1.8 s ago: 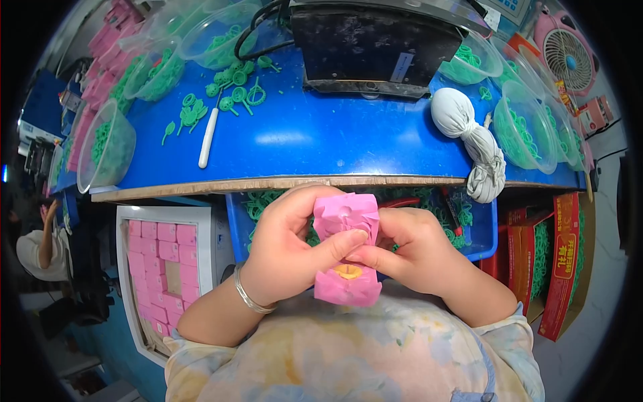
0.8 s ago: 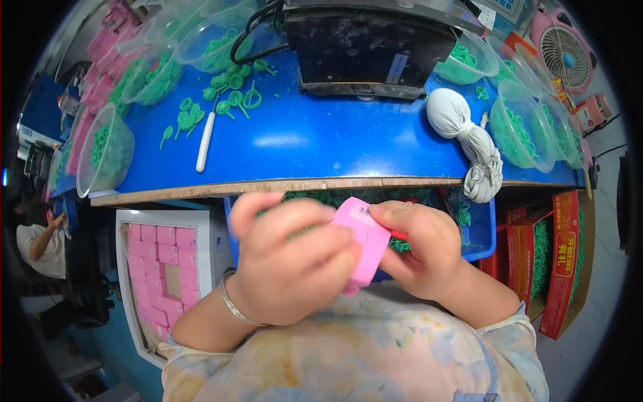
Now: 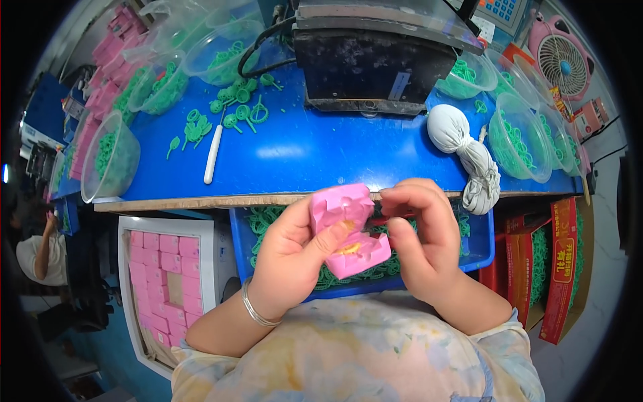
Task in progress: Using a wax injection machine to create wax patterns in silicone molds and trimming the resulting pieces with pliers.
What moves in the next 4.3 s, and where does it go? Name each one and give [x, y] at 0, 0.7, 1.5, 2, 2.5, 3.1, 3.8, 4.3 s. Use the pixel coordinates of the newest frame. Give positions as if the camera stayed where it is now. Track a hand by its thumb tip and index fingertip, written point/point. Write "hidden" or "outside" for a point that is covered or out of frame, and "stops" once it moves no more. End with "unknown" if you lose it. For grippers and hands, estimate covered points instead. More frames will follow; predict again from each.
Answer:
pink silicone mold: [348, 231] [359, 240] [197, 151] [304, 144] [364, 212] [431, 20] outside hidden
pink silicone mold: hidden hidden [411, 20] [331, 132] [328, 125] [325, 151] [323, 169] [130, 259]
clear acrylic plate: hidden hidden [401, 124] [440, 161] [387, 223] [429, 156] outside hidden
left hand: [345, 232]/[350, 192] [353, 269]/[363, 208] [276, 205]/[166, 89] [335, 192]/[291, 100] [374, 235]/[392, 232] [338, 188]/[334, 143] [337, 203]/[322, 131] [148, 259]/[115, 243]
right hand: [377, 231]/[380, 202] [361, 263]/[358, 213] [482, 173]/[410, 137] [468, 230]/[434, 177] [388, 282]/[362, 263] [531, 214]/[437, 144] [457, 28]/[435, 65] [473, 30]/[459, 47]

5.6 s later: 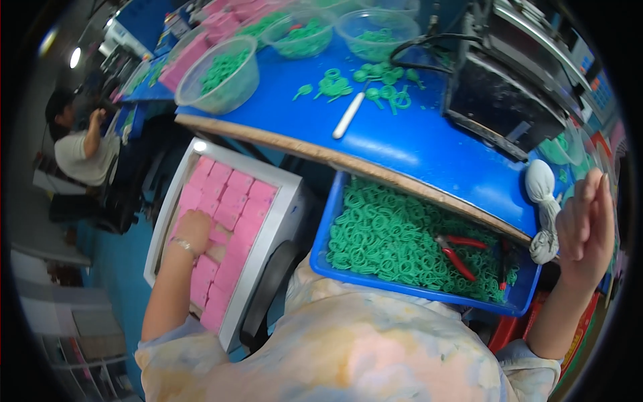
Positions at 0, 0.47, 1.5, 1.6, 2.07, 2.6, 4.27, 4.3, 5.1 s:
pink silicone mold: [213, 235] [448, 245] [408, 224] [405, 223] [436, 233] [469, 245] [428, 215] stops
green wax ring: hidden hidden hidden hidden hidden hidden [426, 201] [428, 206] [446, 234]
left hand: [208, 239]/[209, 220] [435, 275]/[477, 229] [388, 214]/[383, 198] [386, 210]/[383, 196] [410, 247]/[435, 204] [454, 326]/[466, 208] [372, 126]/[470, 164] [383, 130]/[468, 162] [387, 149]/[441, 165]
right hand: [602, 177]/[586, 190] [417, 263]/[437, 198] [492, 180]/[503, 195] [496, 182]/[505, 189] [476, 192]/[492, 186] [460, 243]/[472, 253] [444, 272]/[490, 214] [448, 260]/[484, 202] [430, 251]/[452, 225]

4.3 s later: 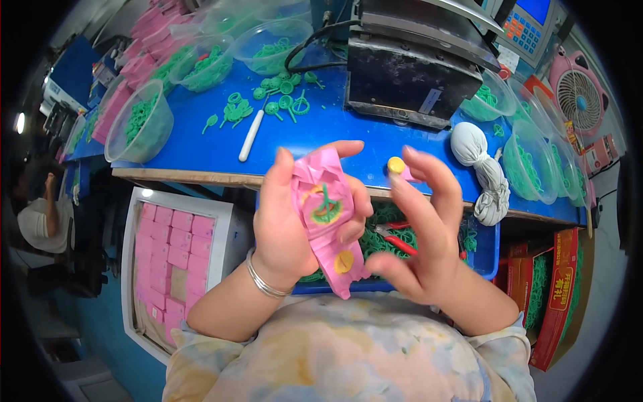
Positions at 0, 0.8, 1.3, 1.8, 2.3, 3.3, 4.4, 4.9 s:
pink silicone mold: [328, 218] [331, 219] [310, 256] [325, 279] [329, 283] [354, 268] [290, 266] [327, 313]
green wax ring: [325, 207] [355, 229] [362, 243] [335, 233] [336, 241] [357, 254] [595, 180] hidden
left hand: [261, 147]/[362, 150] [268, 165]/[340, 161] [325, 263]/[313, 204] [327, 238]/[329, 247] [325, 242]/[324, 250] [335, 261]/[341, 250] [231, 189]/[322, 209] [310, 340]/[348, 293]
right hand: [366, 254]/[381, 188] [344, 250]/[356, 220] [348, 256]/[357, 239] [400, 252]/[411, 243] [395, 263]/[401, 268] [377, 266]/[390, 244] [596, 194]/[595, 195] [420, 182]/[427, 166]

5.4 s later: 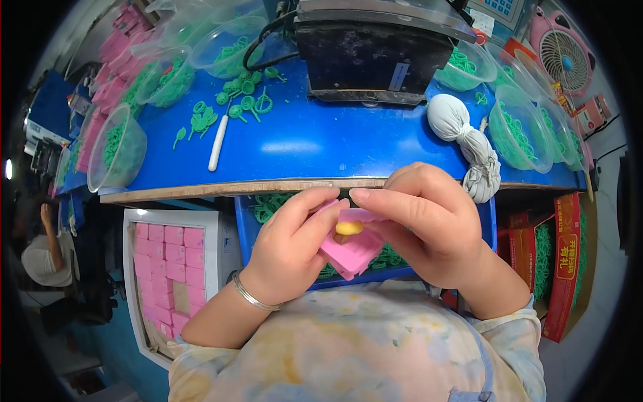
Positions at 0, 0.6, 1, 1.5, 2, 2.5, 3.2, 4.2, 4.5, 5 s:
pink silicone mold: [350, 246] [345, 255] [353, 278] [350, 273] [360, 246] [339, 231] [352, 241] [353, 160] [331, 144] [377, 213]
clear acrylic plate: hidden hidden hidden hidden hidden hidden hidden [357, 212] [361, 242] [398, 227]
pink and yellow mold insert: [354, 222] [347, 234] [369, 261] [364, 238] hidden hidden hidden hidden hidden hidden
left hand: [331, 236]/[342, 201] [336, 246]/[345, 223] [351, 274]/[351, 254] [356, 254]/[356, 215] [354, 248]/[352, 212] [344, 220]/[351, 189] [363, 270]/[371, 207] [351, 209]/[338, 79] [343, 191]/[323, 107] [375, 276]/[384, 249]
right hand: [375, 223]/[370, 208] [369, 259]/[375, 237] [359, 212]/[365, 241] [352, 211]/[364, 225] [367, 243]/[356, 220] [365, 229]/[370, 197] [358, 262]/[357, 213] [413, 259]/[357, 208] [410, 296]/[361, 250] [391, 290]/[365, 258]

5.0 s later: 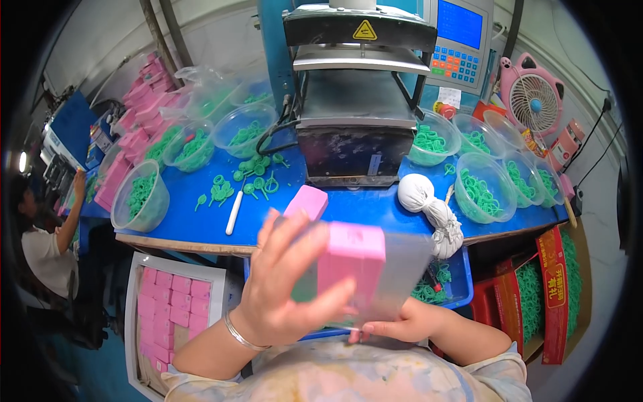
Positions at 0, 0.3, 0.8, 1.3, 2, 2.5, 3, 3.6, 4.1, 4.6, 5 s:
pink silicone mold: [306, 204] [312, 218] [317, 232] [152, 276] [179, 331] [179, 331] hidden hidden hidden hidden hidden
pink silicone mold: [351, 269] [367, 148] [352, 77] hidden hidden hidden hidden hidden hidden hidden hidden
pink silicone mold: hidden hidden hidden hidden hidden [174, 357] [268, 294] [298, 299] [319, 332] [293, 295] [335, 263]
clear acrylic plate: [372, 281] [365, 227] [356, 111] hidden hidden hidden hidden hidden hidden hidden hidden
pink and yellow mold insert: hidden hidden hidden hidden hidden hidden hidden [318, 292] [360, 224] [361, 211] [361, 211]
left hand: [346, 310]/[347, 287] [307, 220]/[300, 200] [333, 259]/[311, 205] [175, 286]/[136, 264] [181, 344]/[178, 331] [174, 368]/[170, 353] [285, 300]/[270, 266] [300, 300]/[285, 283] [313, 333]/[329, 316] [312, 322]/[288, 284] [358, 343]/[317, 256]
right hand: [368, 331]/[346, 307] [436, 287]/[376, 230] [413, 131]/[388, 140] [429, 114]/[410, 124] [428, 113]/[416, 120] [437, 161]/[430, 186] [278, 325]/[282, 287] [337, 279]/[334, 304] [367, 222]/[379, 213] [344, 278]/[362, 264] [321, 279]/[349, 277]

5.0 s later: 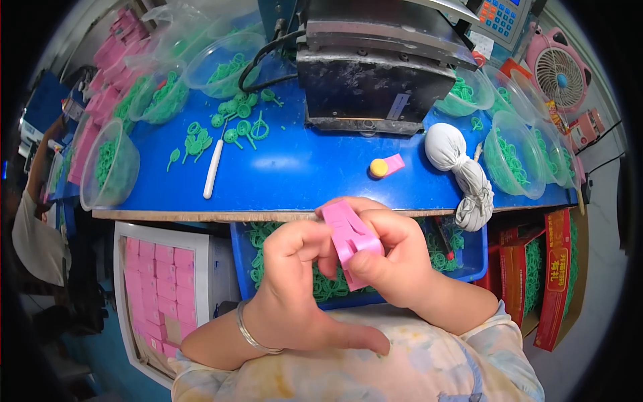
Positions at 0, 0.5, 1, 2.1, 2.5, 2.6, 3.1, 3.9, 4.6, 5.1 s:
pink silicone mold: [353, 241] [344, 241] [352, 240] [299, 253] [291, 258] [298, 259] [256, 288] [319, 286] [301, 303] [305, 315]
red-handled cutting pliers: [374, 251] [374, 251] [374, 251] [374, 251] [374, 251] [374, 251] [374, 251] [376, 249] [366, 256] [363, 262]
green wax ring: hidden hidden [342, 244] [295, 237] [284, 239] [312, 260] [345, 260] [328, 254] [308, 258] [310, 254]
left hand: [381, 346]/[331, 234] [348, 265]/[323, 200] [341, 266]/[322, 203] [219, 180]/[289, 151] [221, 186]/[301, 171] [231, 199]/[309, 188] [275, 326]/[244, 227] [312, 266]/[315, 251] [303, 279]/[301, 263] [297, 271]/[302, 257]
right hand: [334, 263]/[367, 255] [376, 247]/[358, 248] [401, 195]/[392, 200] [332, 223]/[322, 210] [319, 253]/[324, 209] [305, 277]/[304, 248] [327, 278]/[338, 254] [376, 269]/[388, 252] [375, 272]/[372, 273] [366, 268]/[383, 271]

